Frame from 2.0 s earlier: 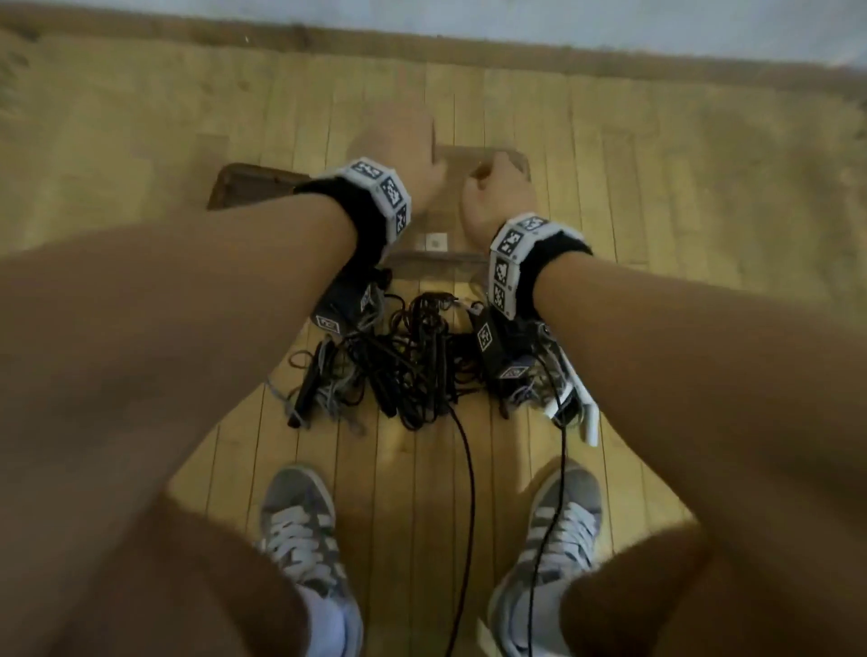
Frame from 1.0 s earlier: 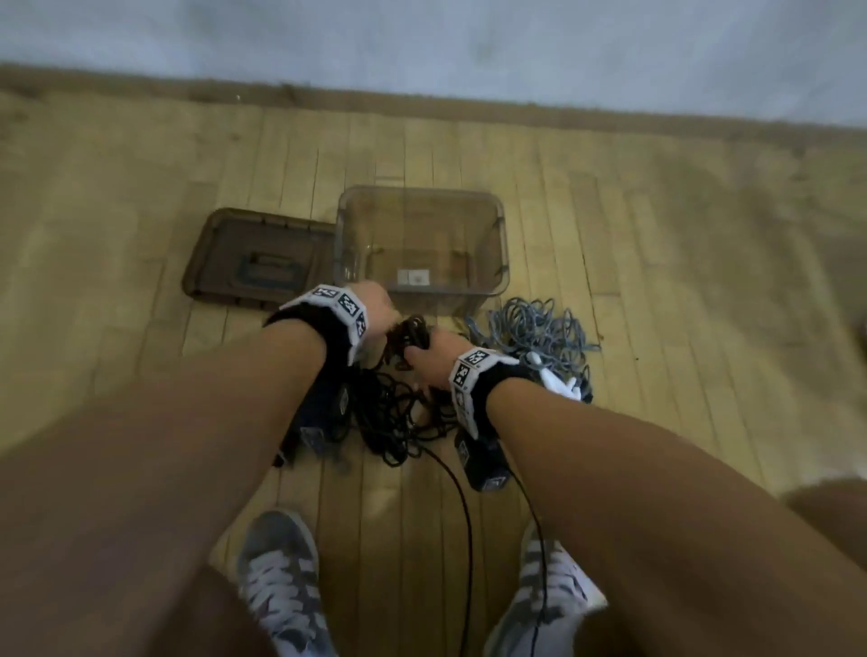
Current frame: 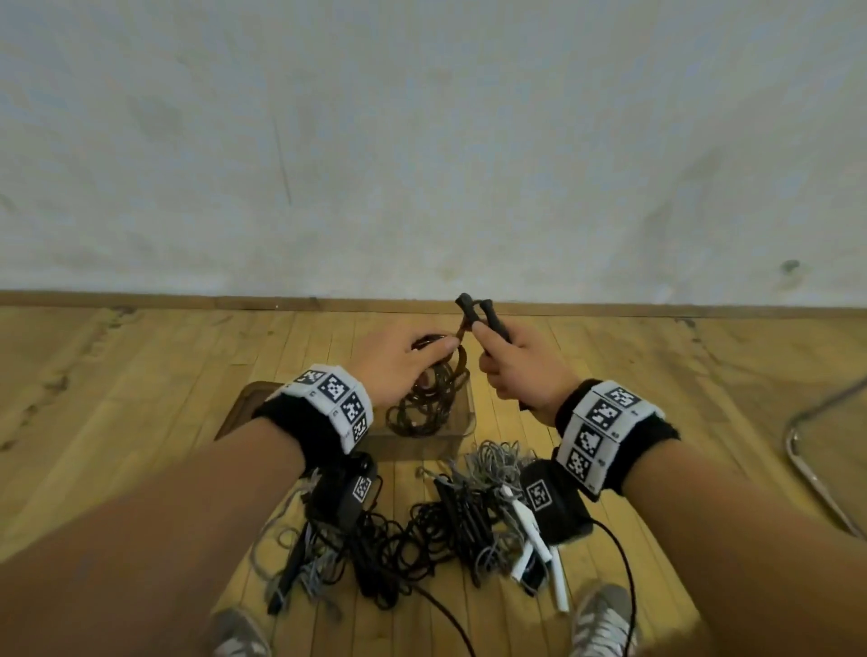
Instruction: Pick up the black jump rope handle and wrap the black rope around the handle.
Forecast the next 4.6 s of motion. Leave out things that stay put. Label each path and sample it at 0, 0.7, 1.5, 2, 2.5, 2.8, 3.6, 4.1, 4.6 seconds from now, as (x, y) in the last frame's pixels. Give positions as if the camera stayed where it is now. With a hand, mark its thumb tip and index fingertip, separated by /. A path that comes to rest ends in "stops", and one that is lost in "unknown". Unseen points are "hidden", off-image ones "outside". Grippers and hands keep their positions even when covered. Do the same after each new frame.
black jump rope with black handles: (480, 325) (534, 299) (474, 298) (472, 315) (482, 312) (479, 310) (485, 342) (472, 324) (500, 290)
left hand: (455, 338)/(459, 344) (415, 480)/(399, 451) (456, 322)/(470, 295) (442, 283)/(465, 303) (475, 279)/(475, 331) (474, 284)/(465, 329) (479, 340)/(467, 351) (465, 280)/(453, 302) (475, 266)/(492, 316)
right hand: (478, 325)/(469, 338) (526, 287)/(513, 295) (467, 297)/(459, 313) (448, 317)/(444, 309) (465, 337)/(455, 302) (459, 323)/(451, 296) (473, 350)/(483, 359) (453, 343)/(461, 325) (479, 303)/(479, 269)

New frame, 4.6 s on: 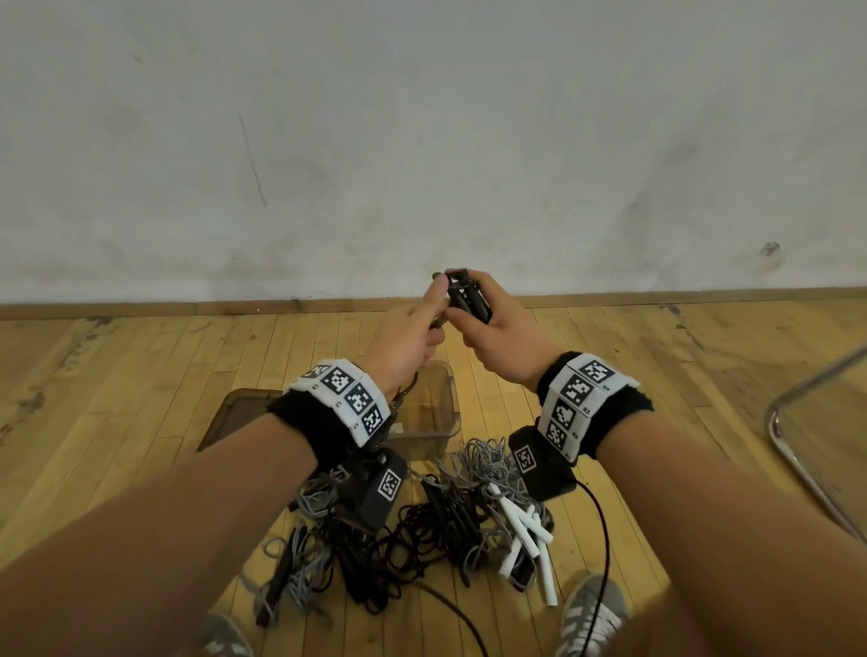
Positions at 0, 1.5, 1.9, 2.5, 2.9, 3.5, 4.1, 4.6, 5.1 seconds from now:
black jump rope with black handles: (467, 298) (472, 300) (465, 317) (451, 326) (460, 304) (462, 341) (463, 304) (480, 298) (462, 296)
left hand: (442, 273)/(464, 322) (446, 304)/(467, 299) (454, 308)/(453, 330) (440, 283)/(439, 334) (430, 288)/(444, 323) (444, 321)/(444, 326) (444, 305)/(456, 321) (447, 310)/(464, 321) (441, 292)/(443, 325)
right hand: (450, 309)/(450, 274) (459, 310)/(462, 274) (455, 337)/(456, 301) (431, 338)/(444, 296) (455, 323)/(448, 294) (462, 352)/(456, 334) (470, 322)/(467, 329) (474, 307)/(485, 305) (466, 309)/(463, 272)

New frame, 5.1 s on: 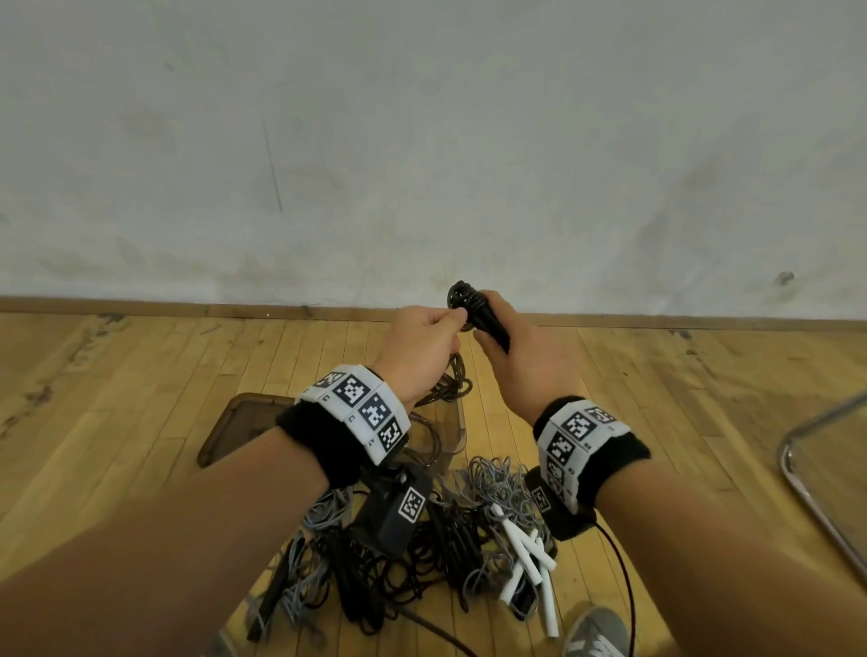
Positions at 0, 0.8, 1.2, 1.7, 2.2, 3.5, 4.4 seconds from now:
black jump rope with black handles: (478, 313) (469, 319) (477, 303) (458, 301) (459, 315) (456, 300) (474, 303)
left hand: (457, 308)/(457, 341) (449, 294)/(459, 330) (445, 304)/(452, 292) (456, 287)/(451, 344) (443, 281)/(440, 341) (454, 279)/(458, 318) (448, 304)/(454, 283)
right hand: (481, 326)/(480, 289) (468, 335)/(464, 297) (478, 324)/(480, 292) (476, 316)/(464, 282) (450, 340)/(458, 293) (447, 331)/(470, 267) (469, 329)/(479, 277)

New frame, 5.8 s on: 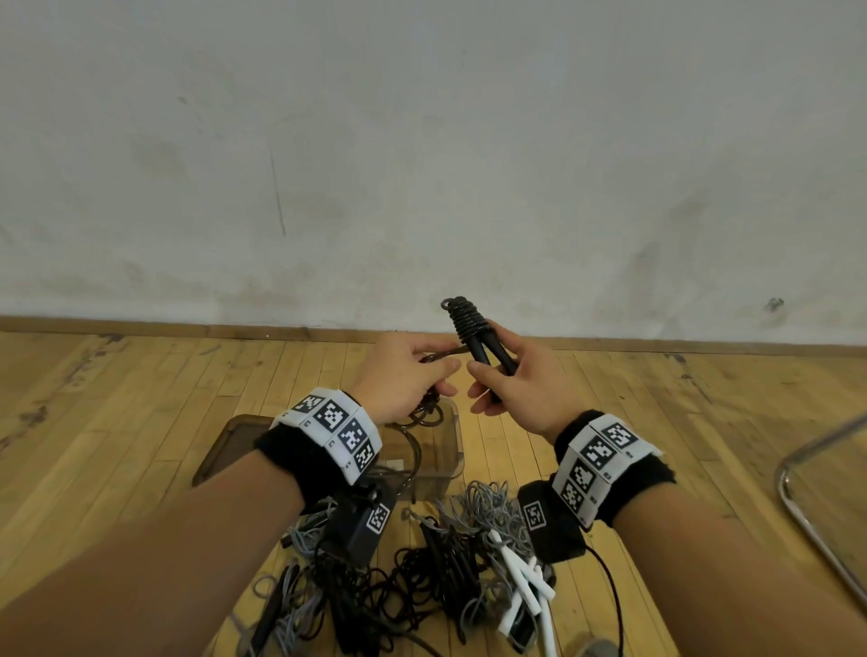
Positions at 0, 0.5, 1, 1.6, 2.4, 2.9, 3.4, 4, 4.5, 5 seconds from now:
black jump rope with black handles: (475, 335) (468, 320) (452, 315) (453, 325) (486, 324) (450, 322) (460, 326) (510, 323) (468, 326) (478, 321)
left hand: (459, 354)/(462, 334) (450, 322)/(454, 309) (444, 312)/(444, 308) (446, 308)/(460, 355) (449, 349)/(449, 315) (456, 328)/(461, 359) (456, 315)/(464, 353) (452, 365)/(457, 322) (458, 331)/(468, 331) (454, 327)/(467, 307)
right hand: (471, 362)/(476, 319) (486, 333)/(481, 303) (478, 328)/(465, 298) (452, 350)/(459, 326) (489, 345)/(495, 313) (468, 345)/(461, 320) (456, 356)/(451, 342) (511, 349)/(518, 314) (486, 349)/(480, 317) (475, 351)/(486, 322)

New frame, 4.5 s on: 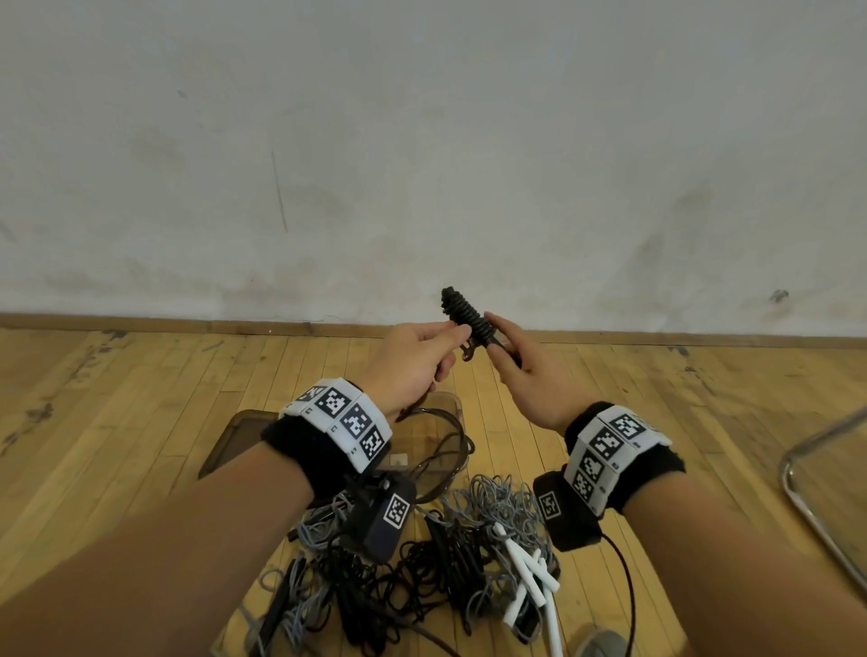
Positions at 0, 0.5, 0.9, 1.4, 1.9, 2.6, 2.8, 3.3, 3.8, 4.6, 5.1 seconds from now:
black jump rope with black handles: (473, 321) (483, 315) (485, 321) (459, 311) (468, 330) (495, 317) (485, 320) (469, 316) (494, 317) (478, 319) (489, 311)
left hand: (463, 326)/(473, 326) (459, 322)/(472, 302) (459, 329)/(461, 311) (463, 311)/(471, 315) (458, 318)/(465, 325) (459, 352)/(473, 330) (461, 325)/(469, 313) (463, 313)/(471, 339) (471, 335)/(481, 334) (460, 364)/(469, 349) (472, 361)/(471, 342)
right hand: (491, 343)/(485, 312) (480, 346)/(491, 316) (487, 348)/(489, 300) (473, 336)/(477, 294) (460, 351)/(453, 341) (490, 349)/(504, 316) (503, 321)/(485, 307) (464, 343)/(474, 311) (483, 340)/(485, 313) (491, 345)/(484, 304) (507, 326)/(500, 292)

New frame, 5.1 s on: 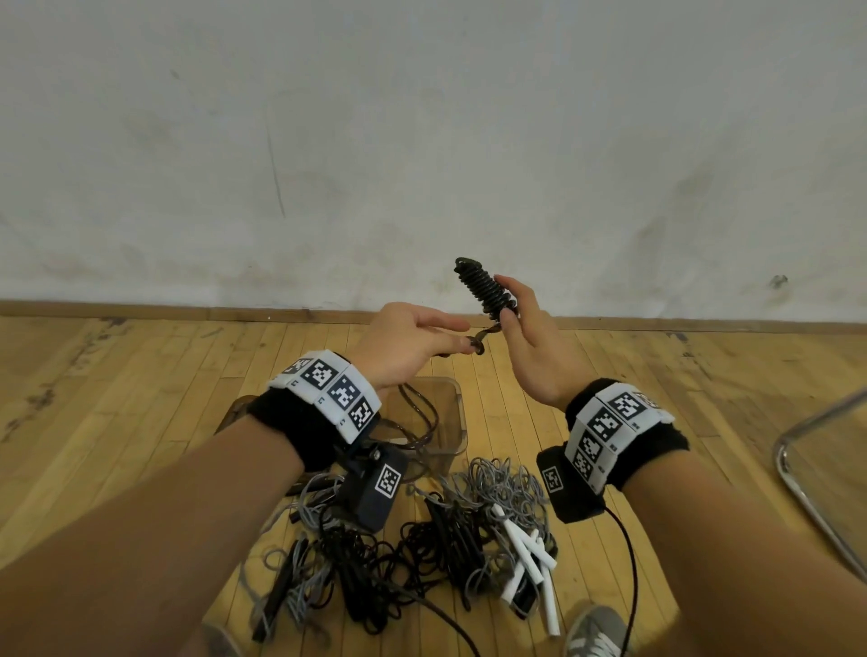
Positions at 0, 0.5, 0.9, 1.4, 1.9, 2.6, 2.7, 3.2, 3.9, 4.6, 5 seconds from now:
black jump rope with black handles: (489, 293) (487, 342) (454, 357) (467, 291) (462, 299) (467, 306) (465, 309) (486, 305) (476, 308) (478, 313) (464, 311)
left hand: (472, 342)/(471, 324) (470, 334)/(478, 320) (446, 323)/(451, 313) (419, 261)/(470, 313) (456, 309)/(469, 322) (454, 289)/(461, 322) (456, 293)/(464, 320) (456, 314)/(464, 311) (457, 300)/(468, 314) (454, 313)/(461, 307) (448, 299)/(457, 311)
right hand: (506, 308)/(499, 274) (478, 343)/(476, 327) (476, 336)/(462, 366) (500, 292)/(466, 294) (486, 308)/(487, 284) (472, 326)/(479, 300) (476, 320)/(470, 305) (493, 324)/(495, 299) (473, 336)/(484, 299) (482, 335)/(484, 296) (471, 325)/(463, 291)

